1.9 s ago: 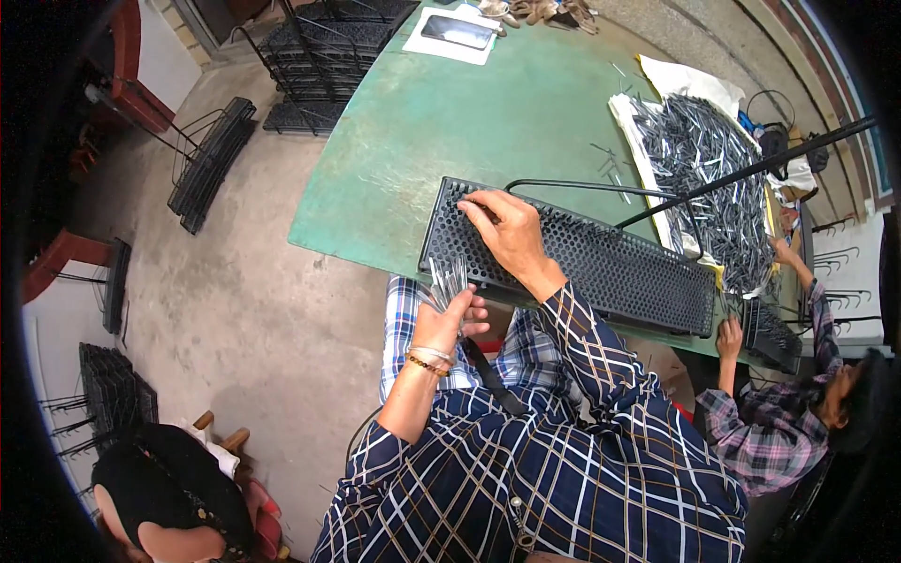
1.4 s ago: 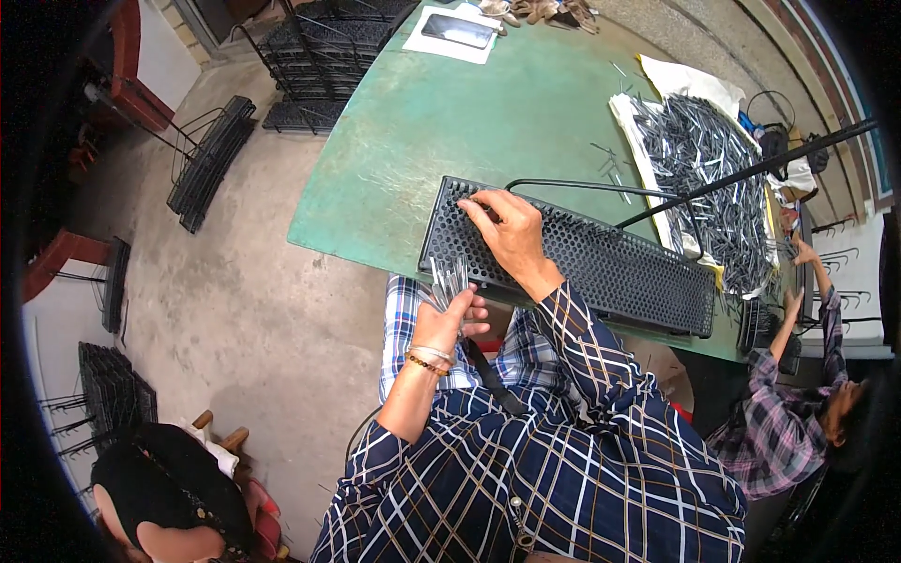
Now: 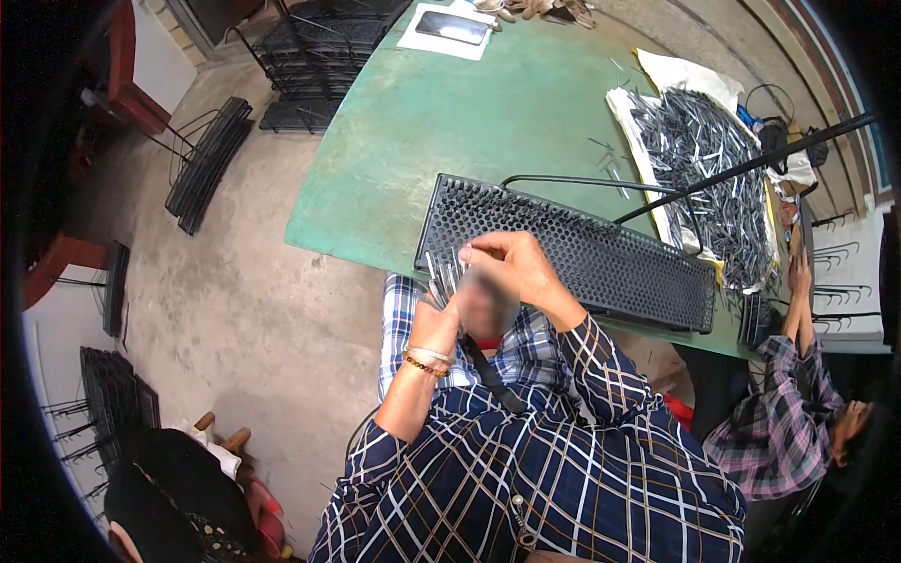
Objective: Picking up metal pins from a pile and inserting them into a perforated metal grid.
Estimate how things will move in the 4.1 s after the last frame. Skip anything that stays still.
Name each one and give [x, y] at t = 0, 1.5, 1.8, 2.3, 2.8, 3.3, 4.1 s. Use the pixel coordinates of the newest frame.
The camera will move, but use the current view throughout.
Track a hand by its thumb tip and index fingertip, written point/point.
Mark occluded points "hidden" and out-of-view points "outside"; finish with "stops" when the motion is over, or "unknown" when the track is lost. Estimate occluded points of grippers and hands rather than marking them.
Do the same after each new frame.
right hand: [467, 256]/[469, 253] [488, 201]/[489, 191] [487, 203]/[489, 192] [490, 207]/[494, 200] [484, 215]/[488, 204] stops

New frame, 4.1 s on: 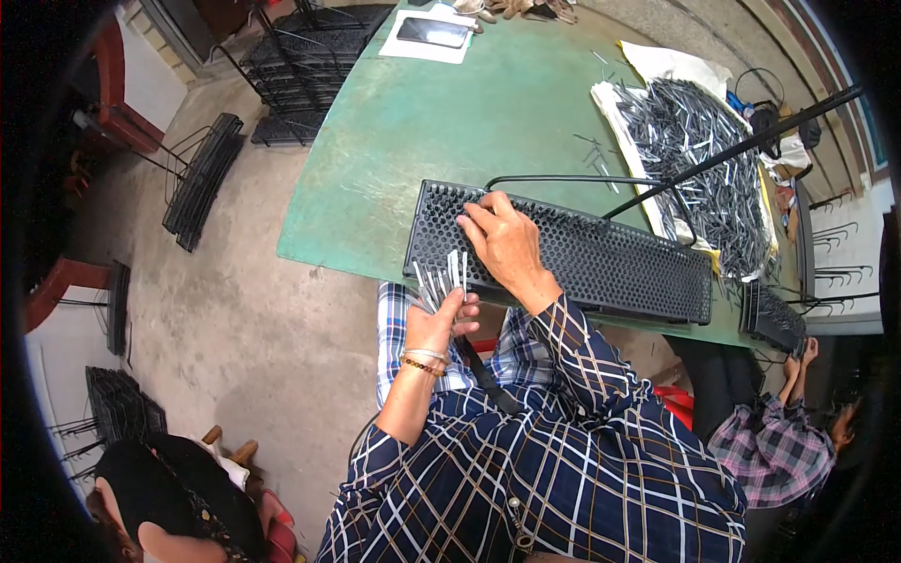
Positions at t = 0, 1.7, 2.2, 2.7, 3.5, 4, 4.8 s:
right hand: [467, 220]/[472, 210] [493, 213]/[491, 202] [493, 216]/[493, 205] [488, 220]/[488, 210] [477, 237]/[478, 223] [453, 214]/[452, 210] [438, 207]/[443, 198]

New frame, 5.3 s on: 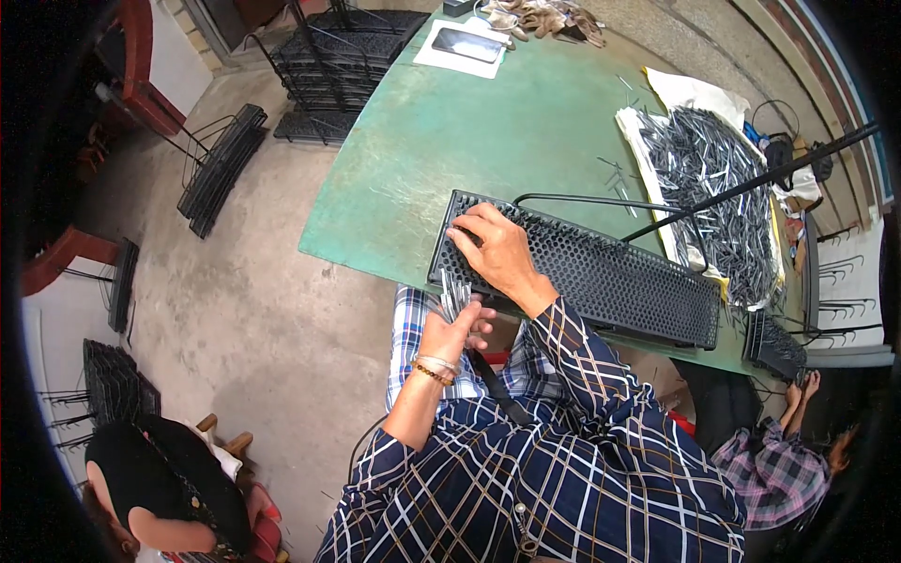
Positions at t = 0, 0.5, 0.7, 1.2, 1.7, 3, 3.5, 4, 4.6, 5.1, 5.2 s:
right hand: [459, 231]/[462, 224] [460, 235]/[463, 223] [468, 248]/[470, 242] [477, 274]/[479, 277] [489, 259]/[488, 254] [488, 249]/[487, 247] [485, 226]/[487, 216] [476, 235]/[481, 227] [483, 234]/[491, 224] [489, 273]/[488, 277] [494, 267]/[492, 271]

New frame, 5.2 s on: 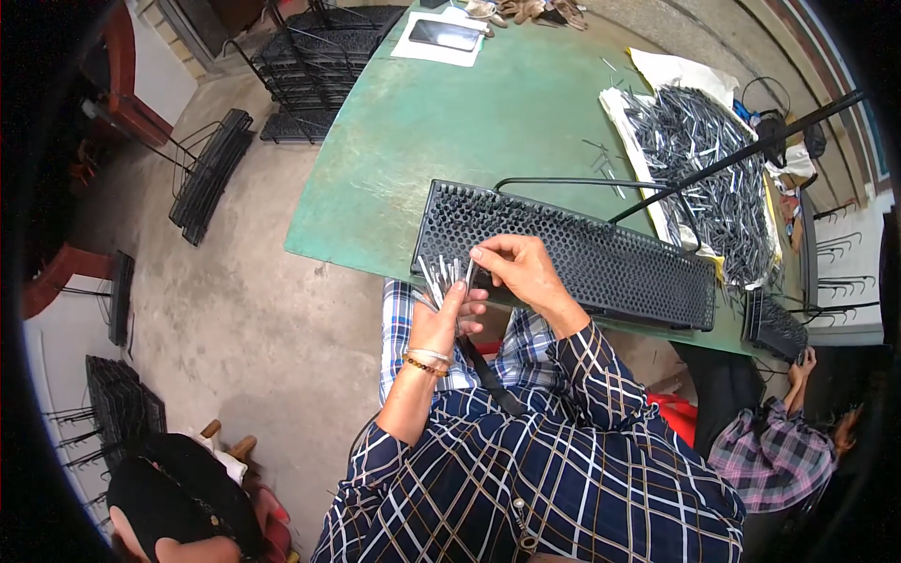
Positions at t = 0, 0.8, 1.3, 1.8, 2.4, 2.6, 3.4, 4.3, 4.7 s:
bunch of metal pins: [441, 280] [440, 285] [442, 284] [449, 279] [465, 282] [465, 278] [472, 290] stops
left hand: [461, 283]/[468, 284] [462, 287]/[470, 289] [462, 289]/[471, 290] [469, 288]/[478, 286] [486, 290]/[493, 294] [485, 287]/[494, 292] [493, 297]/[498, 295] [496, 301]/[502, 299] [497, 302]/[502, 302]
right hand: [476, 255]/[476, 260] [487, 213]/[489, 208] [481, 233]/[483, 225] [481, 251]/[481, 244] [500, 254]/[498, 255] [506, 253]/[503, 253] [537, 209]/[535, 204] [528, 226]/[528, 218] [501, 235]/[501, 227]

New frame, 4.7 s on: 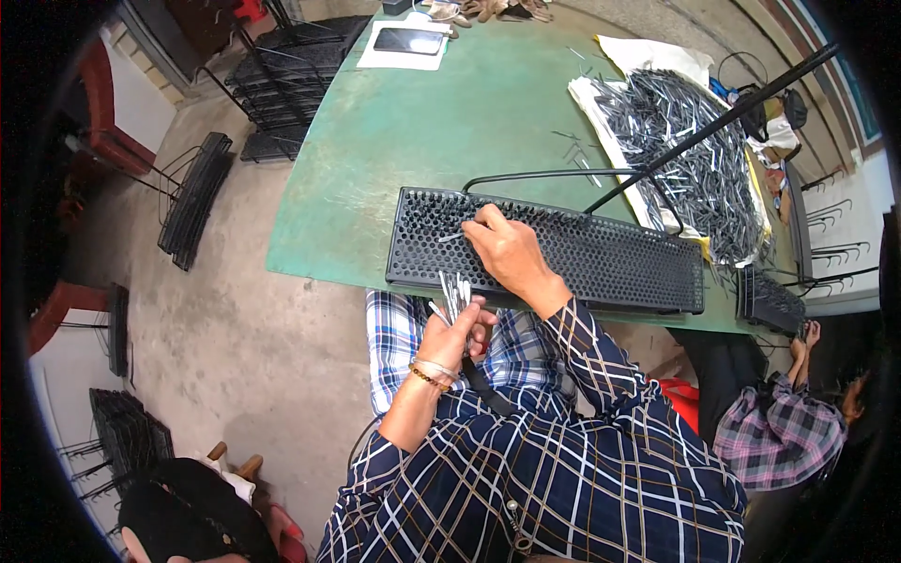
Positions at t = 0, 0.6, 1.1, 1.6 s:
bunch of metal pins: [453, 297] [440, 299] stops
left hand: [475, 303]/[481, 302] [464, 306]/[469, 302] stops
right hand: [472, 236]/[471, 228] [455, 244]/[461, 238] [457, 264]/[465, 258] [472, 274]/[470, 254]

